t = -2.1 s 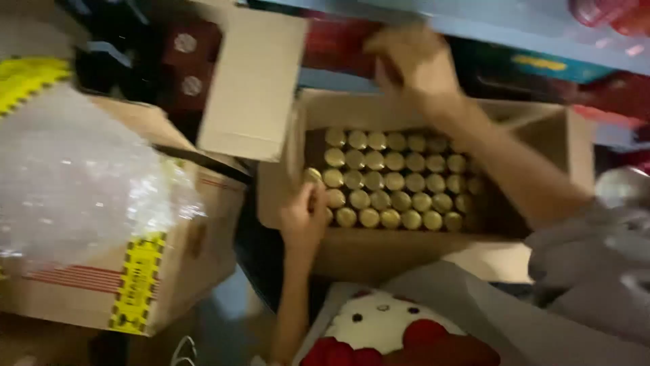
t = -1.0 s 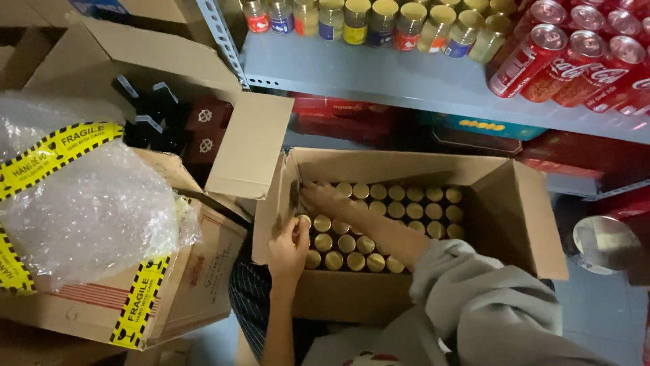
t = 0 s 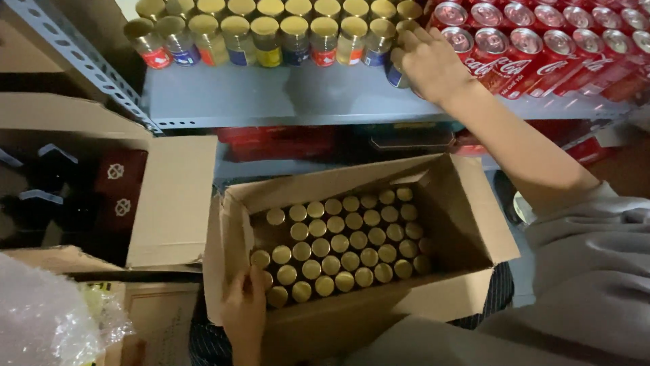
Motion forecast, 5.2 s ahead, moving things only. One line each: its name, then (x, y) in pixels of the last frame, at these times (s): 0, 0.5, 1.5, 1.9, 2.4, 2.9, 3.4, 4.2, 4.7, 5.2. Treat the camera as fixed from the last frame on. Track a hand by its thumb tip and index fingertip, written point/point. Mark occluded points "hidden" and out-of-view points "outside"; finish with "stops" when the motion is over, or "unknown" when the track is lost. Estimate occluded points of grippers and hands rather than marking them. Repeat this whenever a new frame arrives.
gold-lidded jar with blue label: (401, 69) (401, 64) (399, 54) stops
gold-lidded jar with yellow label: (275, 217) (275, 217) (349, 88) (365, 64) stops
gold-lidded jar with red label: (300, 231) (300, 231) (300, 231) (300, 231) (300, 231) (294, 223) (299, 141) (332, 59) (328, 62) (324, 64)
gold-lidded jar with blue label: (298, 212) (298, 212) (298, 212) (298, 212) (298, 212) (298, 212) (298, 212) (298, 212) (286, 209) (285, 192)
left hand: (257, 272)/(253, 272) (256, 260)/(254, 264) (247, 265)/(253, 273) (250, 266)/(256, 274) (245, 258)/(247, 263) (245, 260)/(249, 261) (247, 261)/(257, 270) (244, 275)/(242, 258) (242, 263)/(246, 270) (240, 264)/(244, 270)
right hand: (415, 65)/(401, 58) (281, 220)/(282, 206) (348, 91)/(337, 57) (374, 67)/(363, 48) (283, 225)/(284, 218) (294, 227)/(300, 228) (305, 139)/(301, 115) (340, 56)/(351, 41) (283, 221)/(285, 207) (295, 197)/(293, 188)

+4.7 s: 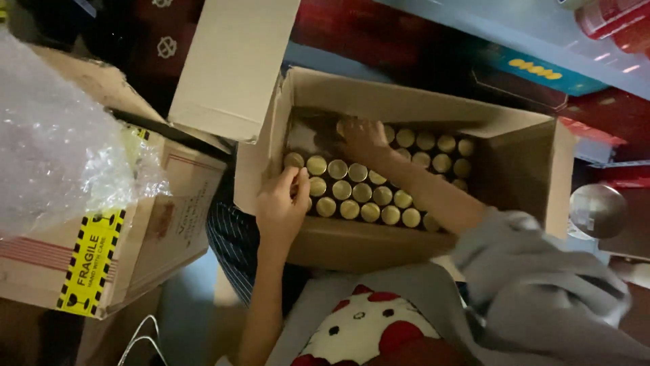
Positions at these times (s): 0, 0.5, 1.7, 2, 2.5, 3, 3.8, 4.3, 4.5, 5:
gold-lidded jar with blue label: (345, 128) (367, 109) hidden hidden hidden outside stops
gold-lidded glass jar: (368, 131) (368, 131) (368, 131) (366, 131) (367, 128) (345, 131) outside hidden hidden hidden
left hand: (302, 174)/(302, 182) (303, 175)/(302, 183) (302, 171)/(300, 189) (305, 169)/(303, 181) (304, 168)/(303, 179) (306, 168)/(304, 179) (299, 174)/(297, 168) (303, 175)/(302, 176) stops
right hand: (339, 140)/(345, 125) (380, 120)/(379, 108) unknown

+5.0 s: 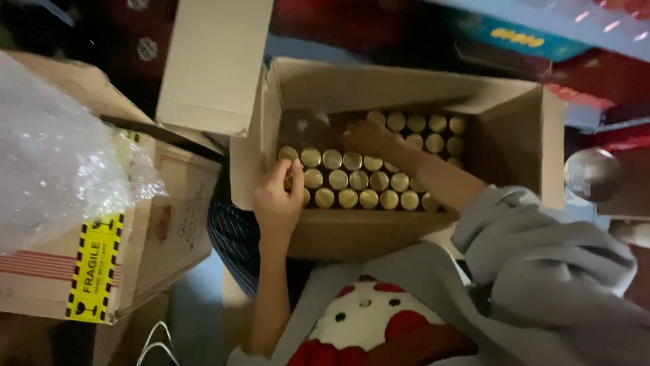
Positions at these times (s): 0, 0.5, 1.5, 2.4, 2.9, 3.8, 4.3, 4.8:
gold-lidded jar with orange label: (353, 138) outside hidden hidden hidden hidden hidden hidden
gold-lidded jar with orange label: (376, 139) (376, 139) (376, 139) (371, 131) outside hidden hidden hidden
gold-lidded jar with blue label: (376, 119) (376, 119) (376, 119) (376, 119) (376, 119) (377, 116) (377, 115) outside
left hand: (297, 164)/(297, 178) (300, 164)/(300, 163) (296, 159)/(294, 176) (298, 156)/(294, 160) stops
right hand: (352, 143)/(348, 138) outside (364, 72)/(359, 74) (360, 133)/(360, 108) outside (357, 64)/(363, 77) (365, 126)/(369, 128) outside

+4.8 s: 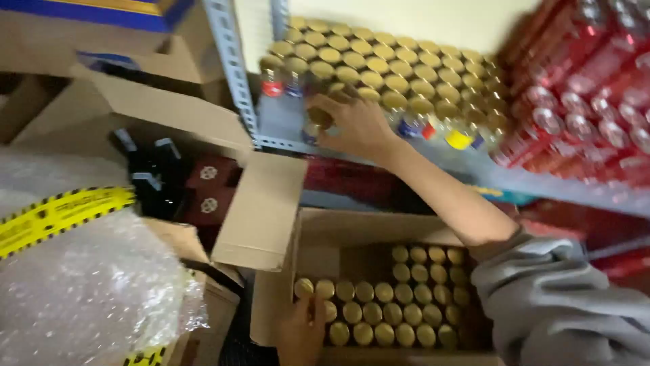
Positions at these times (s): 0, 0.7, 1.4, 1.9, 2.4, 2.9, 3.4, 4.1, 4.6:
gold-lidded jar with blue label: (318, 122) (313, 102) hidden hidden hidden hidden hidden hidden hidden
gold-lidded jar with blue label: (401, 272) (401, 272) (399, 274) (390, 258) (286, 113) (278, 103) hidden hidden (284, 95)
gold-lidded jar with orange label: (400, 254) (400, 254) (400, 254) (400, 254) (400, 254) (400, 254) (400, 254) (388, 258) (310, 118)
left hand: (321, 298)/(316, 301) (320, 299)/(318, 300) (315, 292)/(317, 303) (319, 298)/(316, 314) (317, 294)/(317, 294) (309, 293)/(311, 300) (308, 297)/(306, 296) (313, 289)/(309, 295) (315, 293)/(314, 302)
right hand: (321, 131)/(309, 109) (311, 96)/(304, 90) (394, 274)/(402, 266) (384, 263)/(385, 249) (284, 114)/(291, 97) (271, 92)/(271, 77) unknown

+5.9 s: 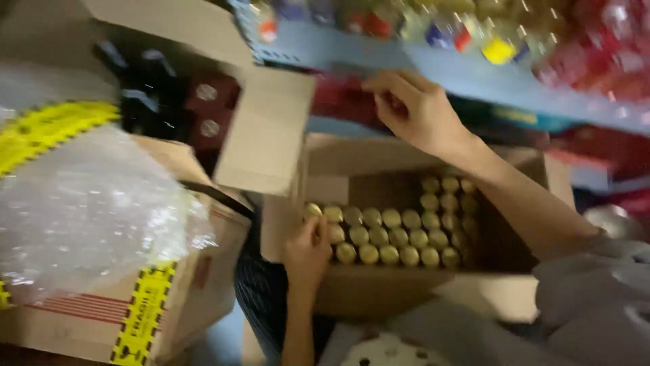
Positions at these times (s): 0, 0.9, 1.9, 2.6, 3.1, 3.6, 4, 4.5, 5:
gold-lidded jar with blue label: (431, 185) (434, 188) hidden hidden hidden (293, 8) stops
gold-lidded jar with blue label: (430, 202) (430, 202) (430, 202) (430, 202) (432, 203) (435, 167) (348, 23) (324, 11) hidden
right hand: (379, 98)/(368, 86) (425, 197)/(426, 186) unknown

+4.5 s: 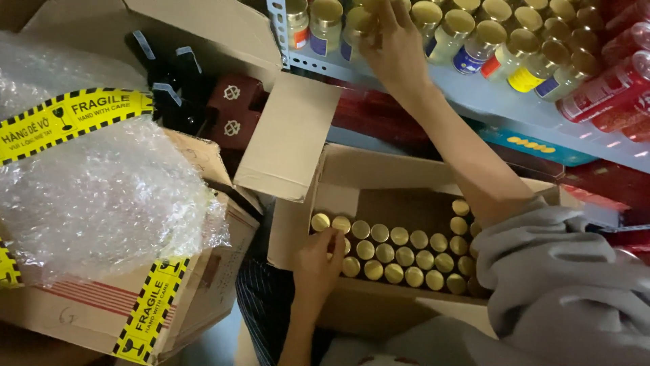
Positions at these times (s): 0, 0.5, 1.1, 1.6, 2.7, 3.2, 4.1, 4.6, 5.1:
gold-lidded jar with orange label: (460, 207) (460, 207) (463, 210) (452, 146) hidden hidden (394, 42) hidden hidden
gold-lidded jar with orange label: (486, 210) (486, 210) (486, 210) (486, 210) (486, 210) (471, 216) (463, 67) (455, 65) hidden
left hand: (340, 237)/(340, 236) (339, 234)/(336, 239) (335, 229)/(330, 236) (342, 231)/(339, 236) (340, 231)/(334, 239) (326, 224)/(328, 232) (341, 231)/(333, 235) (341, 233)/(335, 232) (430, 229)/(436, 216)
right hand: (360, 33)/(364, 5) (472, 135)/(476, 139) (451, 207)/(458, 217) (440, 160)/(465, 139) (462, 131)/(478, 148) (461, 218)/(466, 219) (447, 67)/(489, 36) (440, 64)/(473, 29) (450, 218)/(454, 219)

